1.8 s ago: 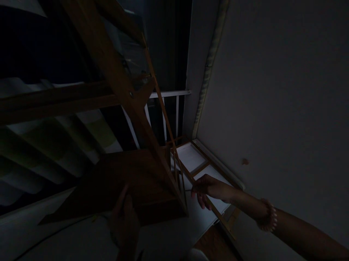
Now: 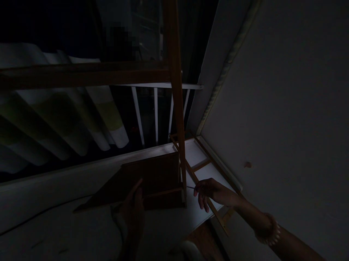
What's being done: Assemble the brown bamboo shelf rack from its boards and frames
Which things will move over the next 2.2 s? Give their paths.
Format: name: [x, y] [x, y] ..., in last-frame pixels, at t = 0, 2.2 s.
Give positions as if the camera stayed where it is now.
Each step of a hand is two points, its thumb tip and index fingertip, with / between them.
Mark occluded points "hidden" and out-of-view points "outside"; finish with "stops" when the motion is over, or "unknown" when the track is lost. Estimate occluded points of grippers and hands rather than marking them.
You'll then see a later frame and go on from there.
left hand: [138, 190]/[141, 181] [144, 200]/[142, 190]
right hand: [196, 190]/[196, 197] [206, 192]/[200, 197]

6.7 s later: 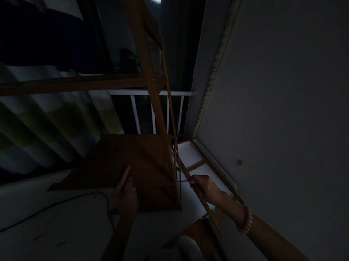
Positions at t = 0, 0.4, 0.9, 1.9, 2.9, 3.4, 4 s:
brown bamboo shelf rack: [150, 145] [141, 145] [142, 144] [149, 148] [144, 171] [145, 167] [142, 161]
small dark screw: hidden [112, 246] [112, 246] [112, 246] outside outside hidden
left hand: [131, 178]/[129, 169] [129, 180]/[124, 173] [132, 178]/[127, 170] [136, 180]/[131, 174] [137, 190]/[141, 179] [138, 186]/[143, 176] [135, 189]/[132, 181]
right hand: [191, 182]/[189, 187] [188, 177]/[184, 175] [186, 191]/[184, 199] [179, 196]/[177, 202] [106, 260]/outside outside [159, 228]/[155, 221]

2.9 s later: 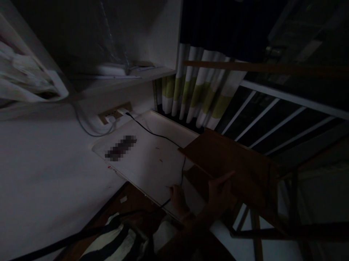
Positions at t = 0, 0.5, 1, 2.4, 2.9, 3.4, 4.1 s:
brown bamboo shelf rack: [243, 170] [246, 167] [241, 158] hidden hidden [241, 157] [246, 159]
small dark screw: [168, 187] [167, 184] hidden [327, 173] [317, 170] hidden hidden
left hand: [228, 179]/[233, 172] [231, 178]/[235, 172] [225, 175]/[221, 166] unknown
right hand: [171, 189]/[170, 188] [160, 190]/[160, 184] [226, 229]/[222, 216] [309, 168]/[301, 169] [298, 166]/[295, 169] unknown

